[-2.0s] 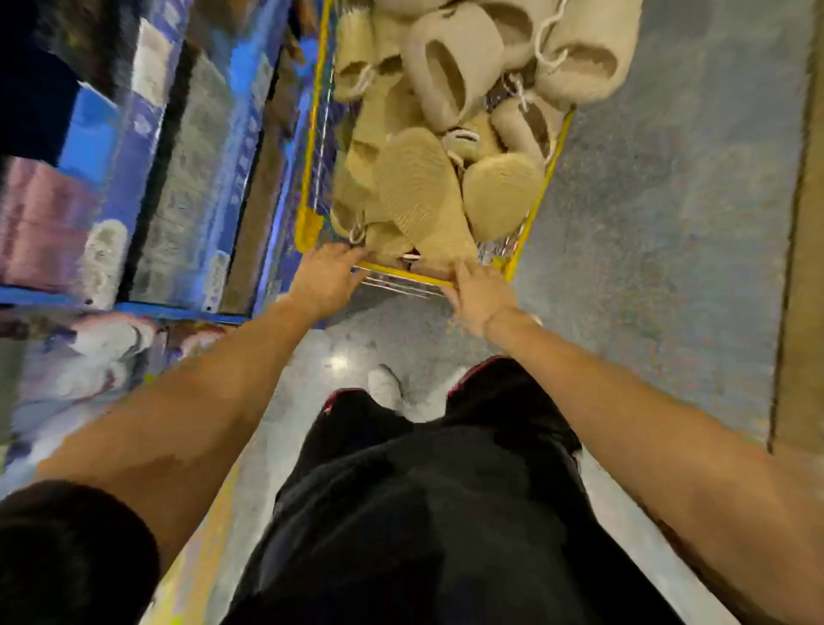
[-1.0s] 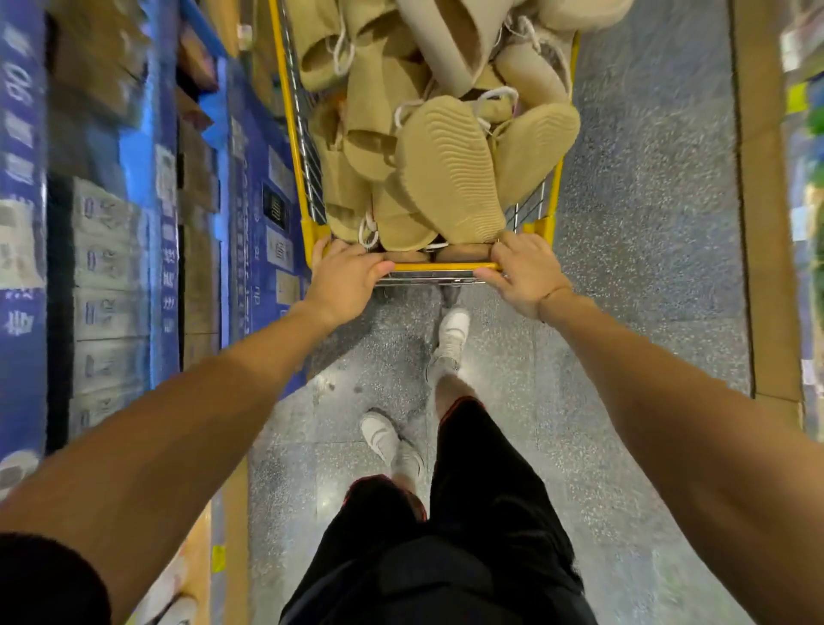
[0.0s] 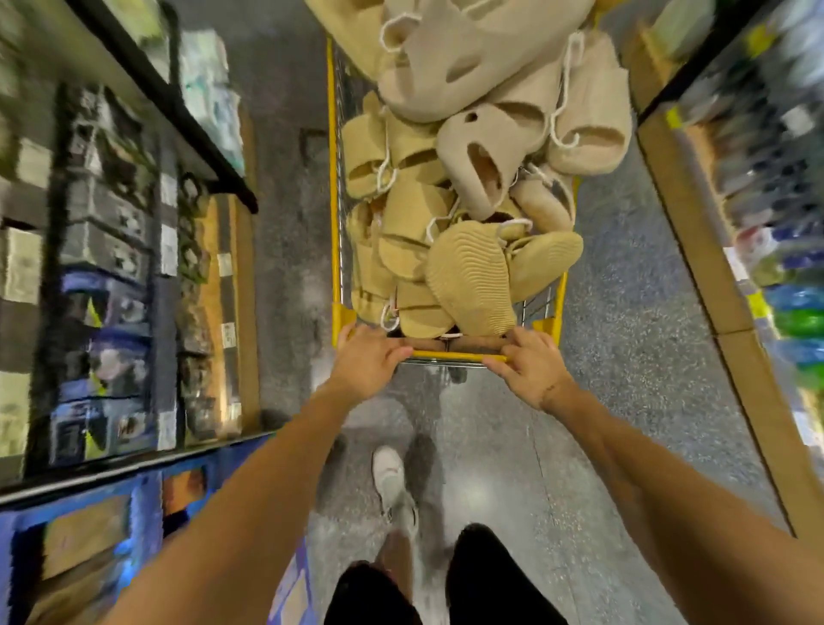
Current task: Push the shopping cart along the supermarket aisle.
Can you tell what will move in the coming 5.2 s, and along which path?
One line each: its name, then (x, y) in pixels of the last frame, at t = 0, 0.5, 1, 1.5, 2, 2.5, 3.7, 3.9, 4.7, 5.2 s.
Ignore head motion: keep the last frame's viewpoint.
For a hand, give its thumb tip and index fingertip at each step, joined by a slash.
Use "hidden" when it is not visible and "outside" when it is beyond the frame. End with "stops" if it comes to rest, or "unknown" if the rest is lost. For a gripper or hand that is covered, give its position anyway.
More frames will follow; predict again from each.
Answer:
yellow-rimmed shopping cart: (453, 187) outside outside outside outside outside outside outside outside outside
pair of yellow slippers: (497, 271) (505, 73) outside outside outside outside outside outside outside outside
pair of beige slippers: (476, 52) outside outside outside outside outside hidden hidden hidden hidden
pair of beige slippers: (566, 103) outside outside outside outside outside outside outside outside outside
left hand: (407, 344)/(401, 358) (419, 124)/(416, 148) outside outside outside outside outside outside outside outside
right hand: (484, 355)/(503, 364) (486, 143)/(501, 175) outside/(508, 25) outside outside outside outside outside outside outside

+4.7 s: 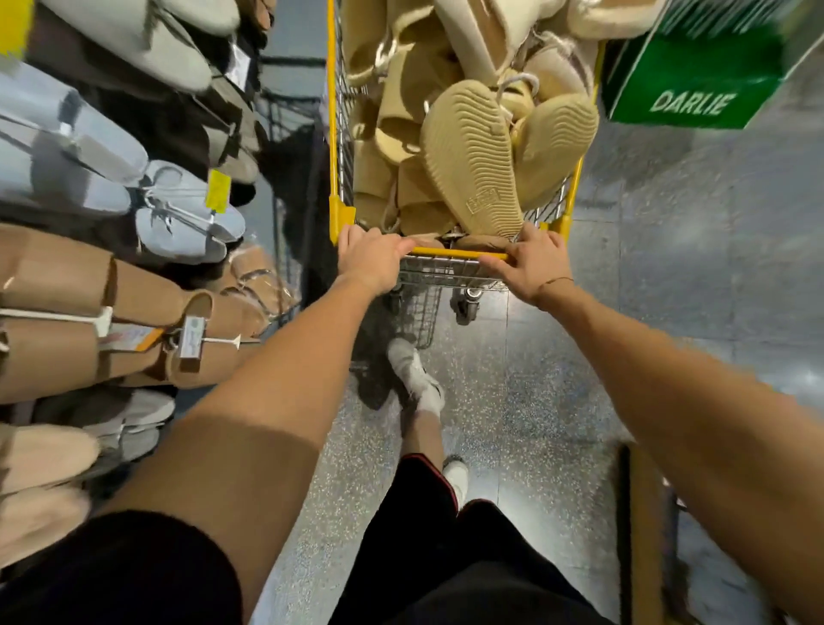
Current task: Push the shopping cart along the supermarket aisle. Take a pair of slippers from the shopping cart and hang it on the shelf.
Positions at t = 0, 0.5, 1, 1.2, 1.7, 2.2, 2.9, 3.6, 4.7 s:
yellow-rimmed shopping cart: (460, 129) outside outside outside outside outside stops
pair of yellow slippers: (503, 155) (487, 11) outside outside outside outside outside outside outside
pair of beige slippers: (599, 15) outside outside outside outside outside stops
left hand: (393, 243)/(395, 252) (383, 108)/(391, 120) (396, 33)/(386, 62) outside/(389, 36) outside outside outside outside outside
right hand: (482, 252)/(493, 250) (471, 101)/(488, 126) (468, 31)/(488, 57) outside/(490, 36) outside outside outside outside unknown

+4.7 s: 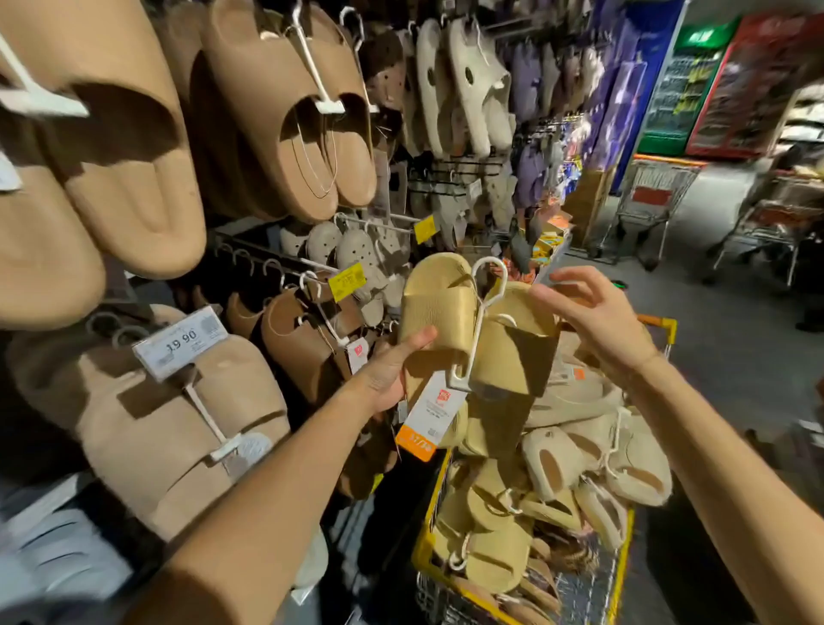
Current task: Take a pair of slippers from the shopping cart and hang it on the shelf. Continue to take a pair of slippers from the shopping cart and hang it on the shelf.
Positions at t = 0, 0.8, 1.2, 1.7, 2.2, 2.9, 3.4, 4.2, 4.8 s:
pair of yellow slippers: (479, 354) (261, 342) (21, 459) hidden hidden hidden outside hidden hidden
left hand: (444, 340)/(445, 336) (199, 329)/(193, 324) outside unknown
right hand: (532, 292)/(546, 281) (298, 311)/(314, 275) (111, 386)/(156, 301) unknown

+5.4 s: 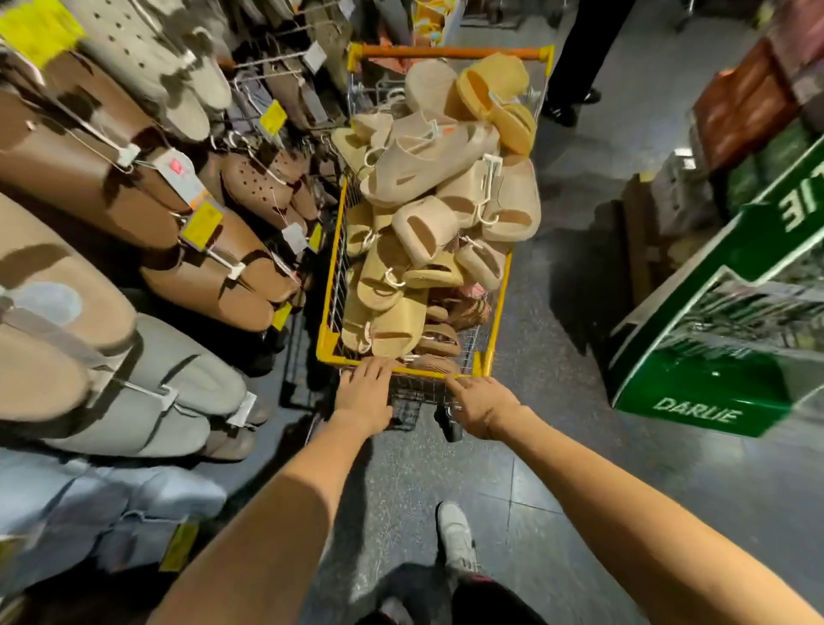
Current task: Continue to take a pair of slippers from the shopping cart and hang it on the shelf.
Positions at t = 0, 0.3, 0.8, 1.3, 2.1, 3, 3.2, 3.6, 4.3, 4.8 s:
yellow-rimmed shopping cart: (434, 225) (427, 231) (427, 268) (434, 323) (446, 392) (460, 429) stops
pair of beige slippers: (427, 157) (423, 167) (421, 200) (429, 268) (444, 347) (429, 392) (439, 375) (440, 374) (209, 412) hidden
pair of beige slippers: (492, 196) (489, 200) (499, 231) (516, 297) (543, 355) (541, 428) stops
left hand: (393, 406)/(391, 359) (372, 395)/(375, 355) (360, 427)/(397, 395) (356, 510)/(407, 494) (389, 616)/(409, 592) (394, 397)/(372, 398) (390, 376)/(379, 379) (369, 349)/(375, 349) (104, 225)/(112, 223) unknown
right hand: (451, 407)/(450, 373) (447, 408)/(448, 366) (460, 430)/(453, 411) (482, 519)/(475, 510) outside/(503, 614) (471, 387)/(476, 380) (467, 329)/(467, 311) (465, 332)/(478, 312) (156, 311)/(204, 323) unknown

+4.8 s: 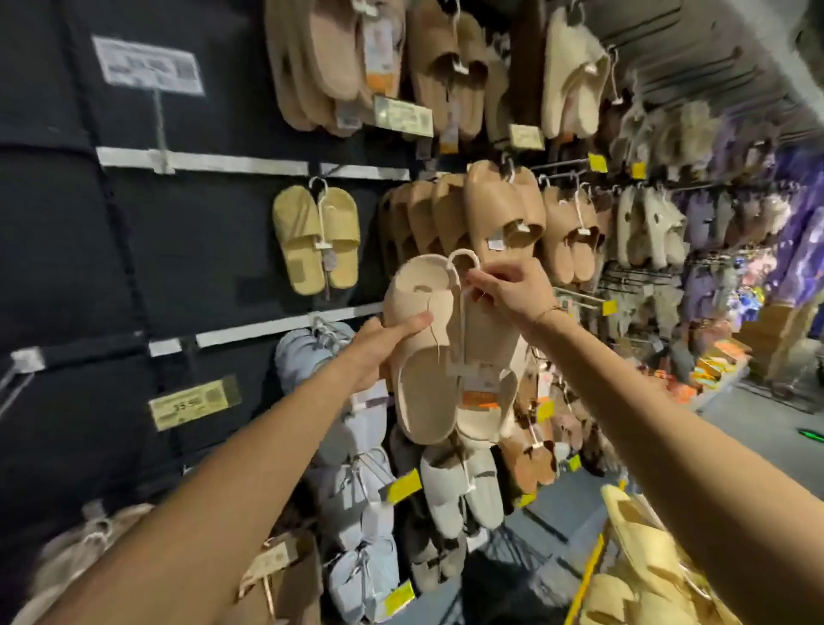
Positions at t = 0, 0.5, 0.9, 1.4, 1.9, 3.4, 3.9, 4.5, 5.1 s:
pair of beige slippers: (455, 348) (144, 303) (152, 227) (184, 208) (165, 225) hidden hidden hidden hidden
left hand: (436, 311)/(409, 321) (133, 259)/(134, 254) (136, 189)/(124, 184) (133, 185)/(120, 170) (133, 188)/(108, 183) (588, 460)/(575, 458) outside outside/(667, 618) outside/(667, 622)
right hand: (469, 271)/(468, 290) (190, 179)/(191, 212) (194, 119)/(188, 149) (200, 107)/(194, 140) (173, 135)/(172, 160) (627, 465)/(630, 466) outside outside outside

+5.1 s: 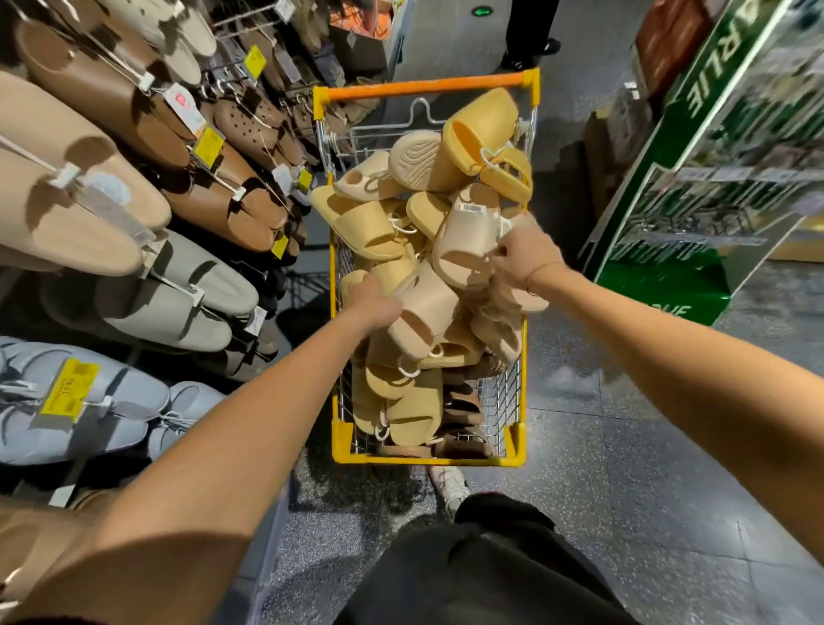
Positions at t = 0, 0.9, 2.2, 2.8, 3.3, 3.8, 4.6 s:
pair of beige slippers: (489, 247) outside hidden hidden hidden hidden hidden
left hand: (399, 307)/(383, 290) outside unknown
right hand: (496, 257)/(508, 268) outside unknown

